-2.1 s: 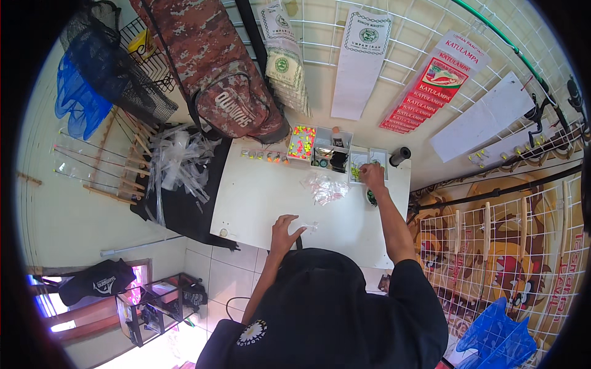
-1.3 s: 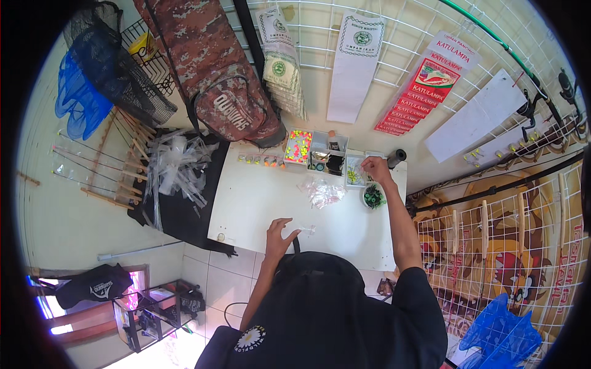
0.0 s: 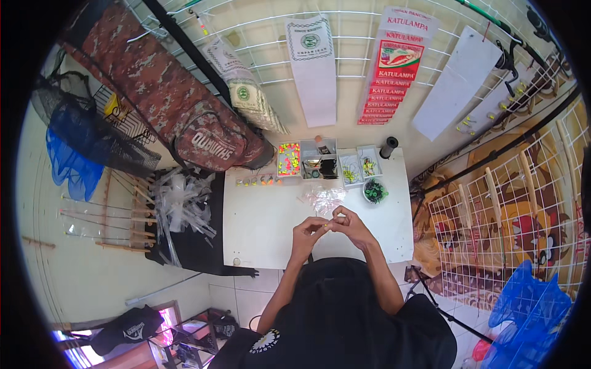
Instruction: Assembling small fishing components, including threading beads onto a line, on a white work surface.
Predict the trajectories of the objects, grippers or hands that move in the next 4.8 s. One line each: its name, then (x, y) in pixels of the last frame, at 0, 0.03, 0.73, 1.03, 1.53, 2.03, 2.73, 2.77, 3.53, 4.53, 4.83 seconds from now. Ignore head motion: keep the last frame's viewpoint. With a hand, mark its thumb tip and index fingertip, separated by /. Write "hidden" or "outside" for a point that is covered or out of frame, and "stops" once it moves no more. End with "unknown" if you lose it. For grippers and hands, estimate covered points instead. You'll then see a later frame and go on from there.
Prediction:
thin fishing line: (328, 225) (328, 226) (293, 213) (287, 224) (285, 228) (301, 211) (332, 187) (332, 188) (323, 209) (337, 206) (325, 208)
small yellow bead: hidden hidden hidden hidden hidden hidden (339, 185) (339, 186) (326, 209) stops
left hand: (328, 227)/(328, 223) (328, 228)/(327, 224) (293, 218)/(291, 213) (286, 227)/(283, 222) (285, 231)/(282, 227) (302, 216)/(299, 211) (331, 194)/(329, 184) (332, 195)/(329, 184) (324, 213)/(326, 205) stops
right hand: (330, 225)/(335, 219) (330, 225)/(335, 220) (351, 177)/(350, 176) (343, 168)/(341, 167) (344, 169)/(343, 169) (350, 160)/(352, 158) (339, 191)/(340, 184) (338, 192)/(340, 186) (331, 211)/(329, 211) (352, 214)/(352, 210) (326, 215)/(332, 205)

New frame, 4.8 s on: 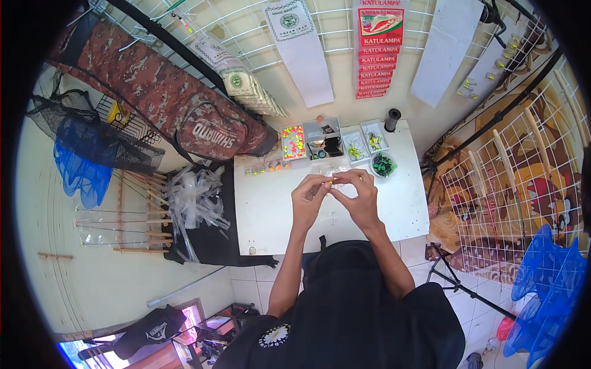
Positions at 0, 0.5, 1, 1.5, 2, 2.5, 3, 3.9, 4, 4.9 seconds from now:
thin fishing line: (331, 184) (316, 189) (321, 193) (340, 197) (332, 197) (298, 199) (297, 202) (320, 192) (324, 186) (338, 182)
small yellow bead: (329, 185) (313, 190) hidden hidden hidden hidden hidden hidden hidden hidden
left hand: (328, 185)/(330, 179) (312, 192)/(312, 185) (321, 198)/(315, 181) (339, 203)/(337, 189) (330, 200)/(327, 187) (297, 204)/(289, 195) (296, 208)/(287, 200) (319, 194)/(310, 184) (323, 189)/(314, 178) (335, 179)/(330, 169)
right hand: (332, 191)/(337, 179) (324, 191)/(324, 186) (325, 192)/(324, 188) (343, 198)/(345, 194) (367, 176)/(368, 175) (366, 154)/(364, 153) (367, 152)/(367, 153) (368, 135)/(366, 133) (367, 134)/(365, 132) (342, 186)/(346, 180)

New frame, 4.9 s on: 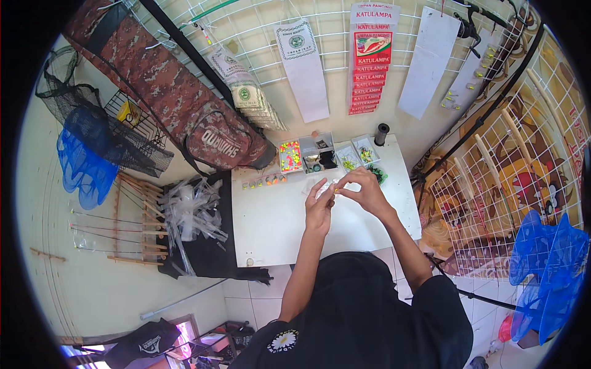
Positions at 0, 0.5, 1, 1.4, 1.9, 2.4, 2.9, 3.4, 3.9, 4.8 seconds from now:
thin fishing line: (334, 189) (335, 203) (326, 205) (326, 203) (329, 201) (331, 198) (330, 196) (329, 190) (328, 202) (329, 209)
left hand: (331, 187)/(326, 179) (335, 205)/(321, 175) (326, 211)/(322, 186) (324, 207)/(321, 202) (325, 206)/(325, 203) (325, 205)/(325, 203) (327, 207)/(327, 205) (324, 207)/(324, 205) (325, 205)/(325, 205) (326, 211)/(322, 190)
right hand: (339, 192)/(342, 186) (339, 203)/(329, 196) (332, 203)/(330, 199) (335, 203)/(332, 200) (336, 201)/(332, 196) (339, 196)/(340, 192) (336, 190)/(340, 188) (341, 176)/(342, 173) (334, 201)/(333, 200) (334, 206)/(333, 204)

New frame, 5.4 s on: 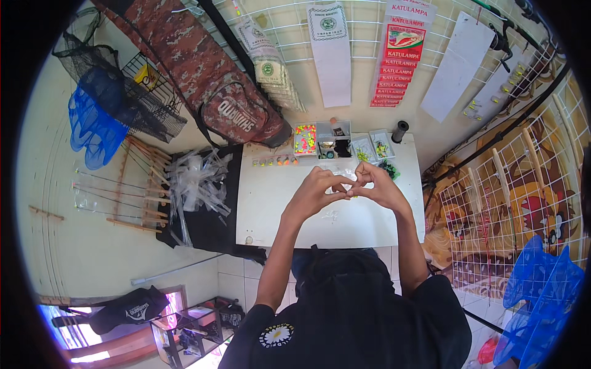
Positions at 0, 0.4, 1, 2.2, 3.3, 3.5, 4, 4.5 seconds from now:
thin fishing line: (350, 194) (353, 188) (350, 181) (348, 158) (349, 152) (344, 152) stops
small yellow bead: hidden hidden hidden hidden (358, 159) (346, 162) (343, 166) (343, 166)
left hand: (348, 200)/(353, 183) (346, 192)/(344, 188) (339, 186)/(337, 181) (336, 161)/(339, 144) (343, 151)/(336, 135) stops
right hand: (351, 192)/(360, 181) (359, 186)/(363, 178) (361, 177)/(366, 169) (360, 163)/(369, 157) (358, 154)/(364, 148) (350, 158)/(355, 152) (347, 162)/(341, 155) (346, 164)/(343, 161)

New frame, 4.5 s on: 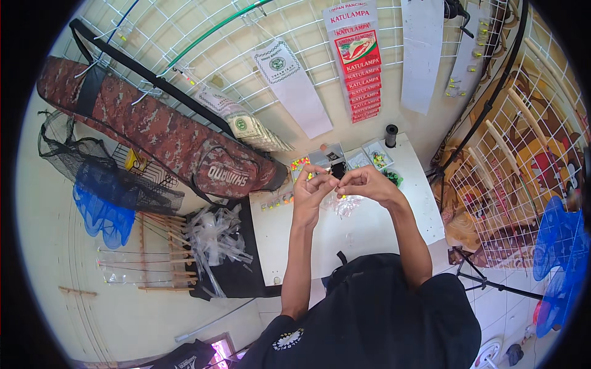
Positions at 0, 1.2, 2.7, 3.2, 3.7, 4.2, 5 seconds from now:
small yellow bead: (339, 196) (335, 194) hidden hidden (340, 183) stops
left hand: (334, 182)/(322, 172) (329, 182)/(319, 181) (328, 192)/(325, 189) (318, 184)/(314, 175) (327, 187)/(319, 174) (330, 183)/(320, 171) (333, 179)/(321, 168)
right hand: (341, 193)/(338, 191) (338, 192)/(339, 189) (342, 184)/(347, 181) (343, 183)/(346, 180) (342, 179)/(342, 177) (340, 178)/(340, 180) (338, 180)/(337, 181)

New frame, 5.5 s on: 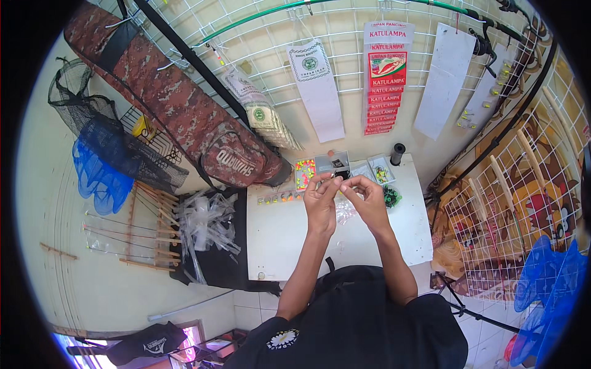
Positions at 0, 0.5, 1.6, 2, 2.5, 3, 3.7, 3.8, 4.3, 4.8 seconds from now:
thin fishing line: (341, 183) (341, 185) (341, 180) (336, 184) (332, 186) (343, 197) (341, 200) (339, 204) (334, 208) (324, 215)
small yellow bead: hidden hidden (342, 186) (344, 191) (345, 197) (347, 203) hidden hidden hidden hidden
left hand: (336, 183)/(328, 174) (335, 183)/(327, 176) (337, 181)/(323, 174) (334, 182)/(321, 177) (322, 178)/(316, 167) (341, 205)/(343, 191) (336, 203)/(332, 200) (337, 204)/(331, 202) (333, 207)/(321, 210) (324, 217)/(323, 203)
right hand: (343, 189)/(342, 188) (345, 191)/(346, 184) (349, 184)/(350, 176) (338, 191)/(342, 183) (341, 190)/(343, 183) (345, 199)/(347, 193) (348, 205)/(346, 199) (346, 206)/(345, 201) (338, 213)/(341, 205) (328, 217)/(328, 214)

